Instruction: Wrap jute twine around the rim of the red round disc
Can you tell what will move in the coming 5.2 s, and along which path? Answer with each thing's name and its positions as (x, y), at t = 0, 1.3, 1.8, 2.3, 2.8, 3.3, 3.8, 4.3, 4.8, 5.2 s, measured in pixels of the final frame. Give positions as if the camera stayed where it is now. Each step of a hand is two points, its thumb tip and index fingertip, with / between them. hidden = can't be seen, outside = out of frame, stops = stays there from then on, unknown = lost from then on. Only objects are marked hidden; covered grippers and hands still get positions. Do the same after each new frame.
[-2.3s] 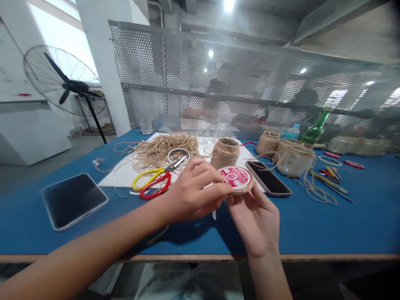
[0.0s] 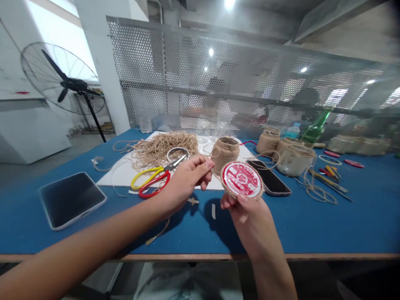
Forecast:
red and white round disc: (242, 181) (237, 181) (232, 177) (232, 174) (232, 174) (232, 176) (233, 176) (217, 159) (200, 155) (202, 163)
jute twine strand: (214, 171) (215, 170) (211, 167) (211, 165) (212, 166) (213, 169) (213, 170) (200, 158) (189, 156) (190, 163)
left hand: (214, 162)/(213, 169) (227, 182)/(227, 167) (226, 183)/(220, 160) (228, 183)/(220, 157) (232, 186)/(222, 159) (233, 188)/(220, 160) (233, 188)/(220, 160) (217, 171)/(210, 149) (203, 162)/(201, 153) (204, 168)/(204, 162)
right hand: (237, 193)/(235, 190) (237, 192)/(235, 172) (232, 191)/(226, 184) (240, 186)/(235, 185) (239, 188)/(233, 180) (241, 190)/(232, 179) (246, 184)/(236, 191) (225, 178)/(221, 183) (205, 164)/(204, 171) (207, 170)/(206, 176)

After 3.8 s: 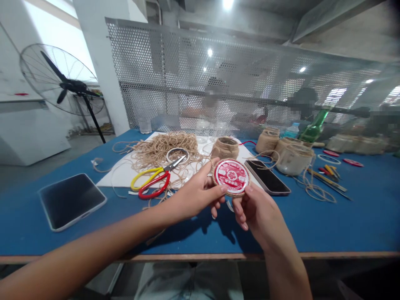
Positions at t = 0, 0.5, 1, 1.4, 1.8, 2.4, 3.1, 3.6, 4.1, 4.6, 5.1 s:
red and white round disc: (231, 176) (216, 159) (199, 156) (201, 163) (202, 161) (204, 160) (207, 159) (206, 158) (207, 157) stops
jute twine strand: (212, 170) (199, 159) (188, 157) (189, 163) (190, 163) (192, 162) (194, 157) (194, 156) (195, 158) (195, 160) (198, 165)
left hand: (232, 188)/(219, 160) (216, 171)/(209, 149) (202, 163)/(200, 153) (203, 168)/(203, 163) (203, 167)/(203, 164) (207, 166)/(204, 162) (196, 156)/(196, 149) (196, 156)/(196, 152) (199, 160)/(200, 160) (200, 162)/(199, 159) (202, 163)/(200, 164)
right hand: (244, 184)/(234, 191) (224, 178)/(220, 183) (204, 165)/(203, 172) (206, 171)/(205, 177) (207, 167)/(204, 175) (206, 167)/(204, 174) (210, 165)/(214, 173) (210, 166)/(212, 172) (212, 162)/(209, 166) (205, 171)/(206, 175) (207, 171)/(206, 177)

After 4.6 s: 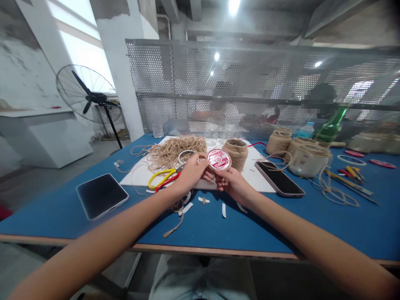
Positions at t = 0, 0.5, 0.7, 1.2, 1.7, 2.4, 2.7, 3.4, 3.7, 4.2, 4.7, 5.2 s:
left hand: (211, 162)/(210, 160) (213, 163)/(211, 164) (212, 163)/(211, 165) (211, 162)/(210, 164) (215, 164)/(212, 164) (216, 166)/(213, 167) (216, 167)/(212, 166) (208, 155)/(210, 157) (210, 157)/(210, 162) (209, 159)/(208, 164) (211, 159)/(210, 165) (216, 165)/(213, 169)
right hand: (216, 170)/(217, 174) (218, 170)/(217, 176) (218, 169)/(218, 175) (217, 171)/(214, 172) (221, 166)/(218, 170) (220, 168)/(217, 173) (218, 170)/(216, 176) (221, 172)/(223, 173) (221, 173)/(226, 174) (221, 164)/(221, 169) (220, 170)/(223, 172) (221, 170)/(226, 172)

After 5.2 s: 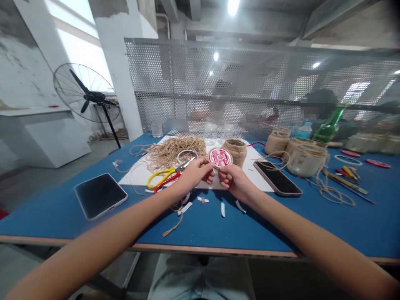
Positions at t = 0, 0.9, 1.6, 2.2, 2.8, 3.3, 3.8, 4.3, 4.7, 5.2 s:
right hand: (220, 169)/(225, 171) (222, 164)/(223, 168) (228, 161)/(228, 172) (234, 156)/(232, 169) (237, 155)/(233, 166) (238, 155)/(231, 162) (238, 152)/(237, 166) (216, 170)/(214, 165) (220, 166)/(222, 167) (219, 168)/(220, 170)

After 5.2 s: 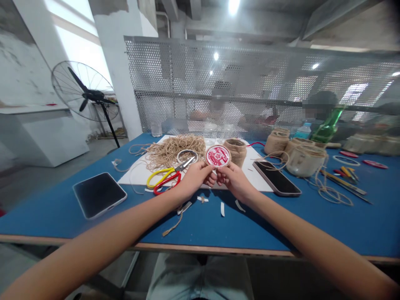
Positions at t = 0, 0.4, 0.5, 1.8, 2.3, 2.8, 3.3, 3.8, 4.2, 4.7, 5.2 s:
left hand: (217, 166)/(215, 174) (216, 167)/(213, 173) (216, 167)/(213, 174) (213, 163)/(212, 169) (212, 162)/(212, 167) (217, 165)/(215, 172) (213, 162)/(213, 167) (212, 161)/(211, 162) (214, 161)/(211, 168) (214, 162)/(211, 170) (214, 163)/(212, 172)
right hand: (219, 168)/(220, 169) (219, 169)/(219, 172) (218, 169)/(220, 173) (226, 161)/(228, 170) (224, 161)/(217, 169) (219, 167)/(221, 175) (221, 167)/(224, 172) (222, 167)/(225, 172) (223, 168)/(226, 171) (223, 167)/(228, 172) (218, 167)/(222, 175)

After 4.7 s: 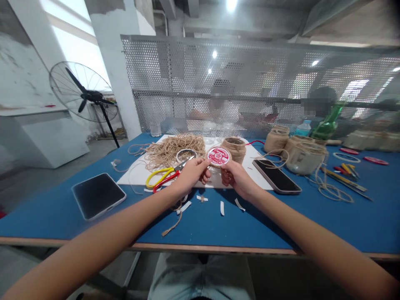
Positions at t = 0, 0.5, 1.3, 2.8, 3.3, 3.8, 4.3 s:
left hand: (212, 161)/(209, 169) (212, 162)/(210, 171) (212, 163)/(211, 173) (213, 162)/(212, 171) (209, 158)/(211, 164) (201, 154)/(203, 154) (198, 150)/(199, 146)
right hand: (222, 166)/(227, 171) (216, 166)/(221, 174) (217, 167)/(218, 170) (219, 165)/(218, 165) (221, 162)/(218, 162) (221, 162)/(218, 159) (225, 160)/(225, 162)

